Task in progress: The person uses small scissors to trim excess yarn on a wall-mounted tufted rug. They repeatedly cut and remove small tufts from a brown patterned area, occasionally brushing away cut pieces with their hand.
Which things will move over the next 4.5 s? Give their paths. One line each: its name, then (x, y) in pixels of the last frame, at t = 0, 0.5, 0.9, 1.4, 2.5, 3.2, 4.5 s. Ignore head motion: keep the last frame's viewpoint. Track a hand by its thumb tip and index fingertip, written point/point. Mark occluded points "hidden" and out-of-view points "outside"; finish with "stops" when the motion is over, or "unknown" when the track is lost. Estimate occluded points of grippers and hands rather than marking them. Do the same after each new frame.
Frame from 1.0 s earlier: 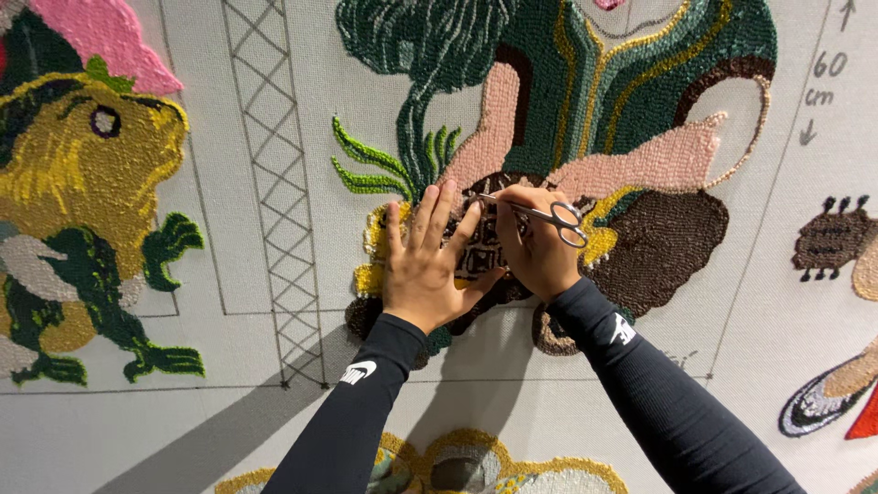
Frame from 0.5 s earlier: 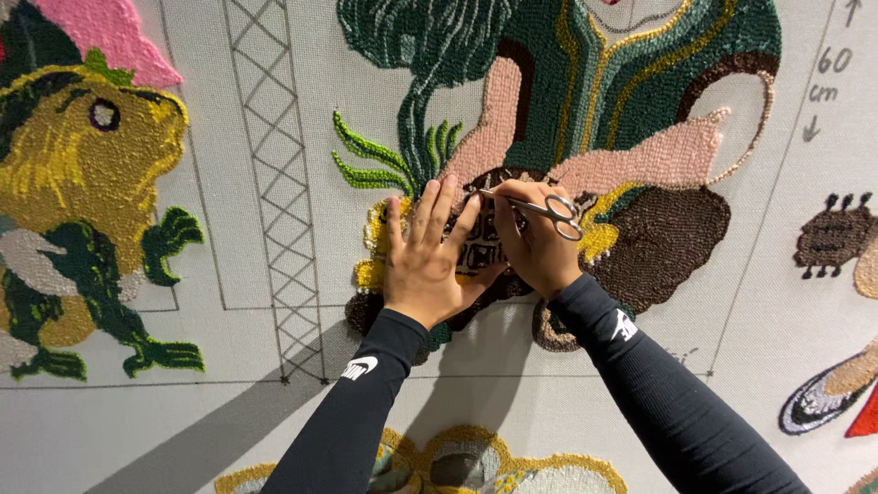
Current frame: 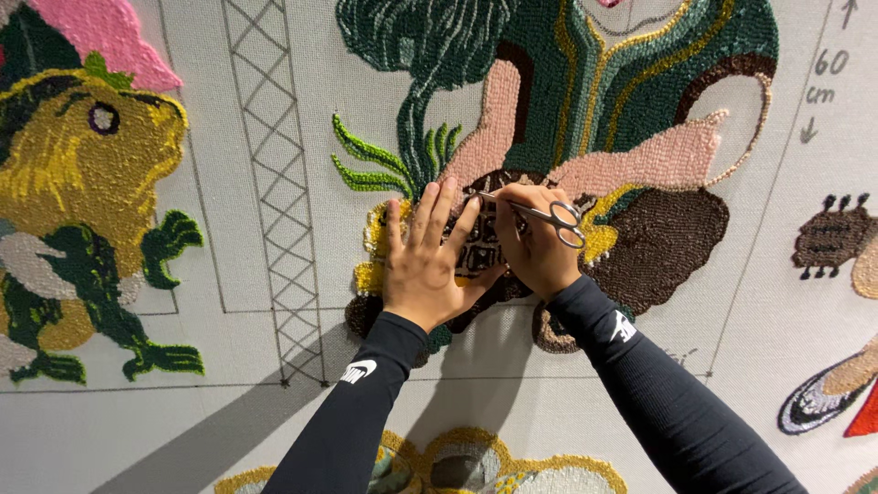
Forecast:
left hand: (500, 269)/(475, 199) (501, 270)/(475, 200) (501, 268)/(474, 198) (502, 268)/(474, 197) (501, 272)/(473, 201) (502, 274)/(475, 199) (500, 244)/(471, 175)

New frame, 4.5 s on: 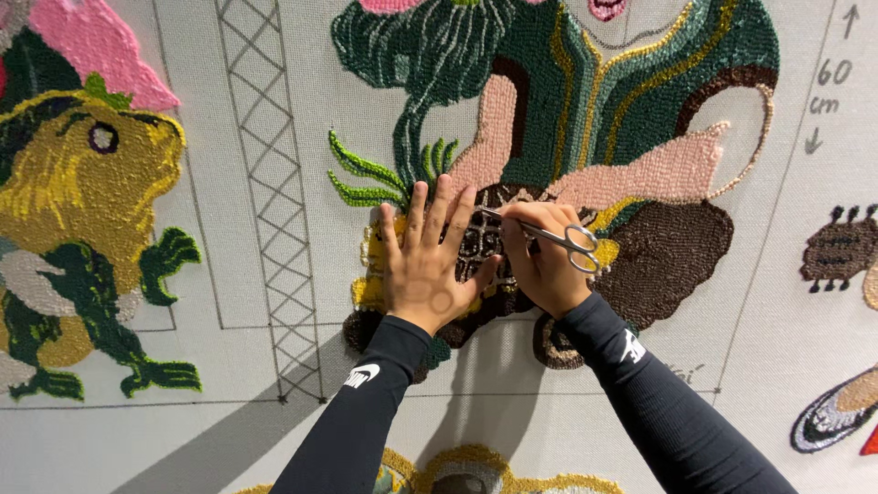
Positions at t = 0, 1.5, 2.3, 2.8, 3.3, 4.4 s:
small silver scissors: (547, 235) (542, 234) (562, 239) (573, 237) (568, 238) (564, 237)
left hand: (499, 258)/(470, 189) (500, 257)/(469, 188) (501, 260)/(480, 191) (500, 262)/(477, 192) (497, 262)/(480, 192) (496, 265)/(490, 197)
right hand: (510, 224)/(508, 213) (505, 221)/(501, 209) (522, 224)/(521, 214) (534, 223)/(533, 213) (527, 220)/(524, 210) (526, 221)/(523, 210)

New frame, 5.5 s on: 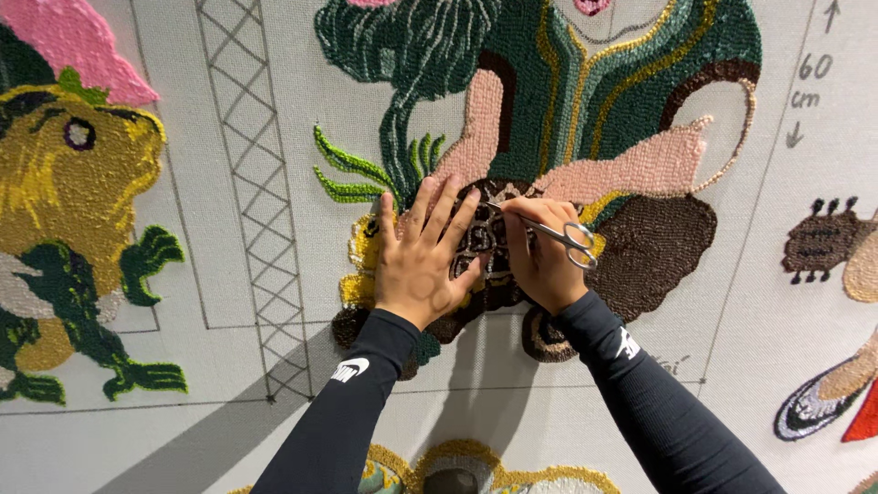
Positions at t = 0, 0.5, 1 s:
small silver scissors: (550, 232) (579, 237) (578, 240)
right hand: (513, 218)/(508, 209) (538, 222)/(538, 211) (537, 224)/(536, 211)

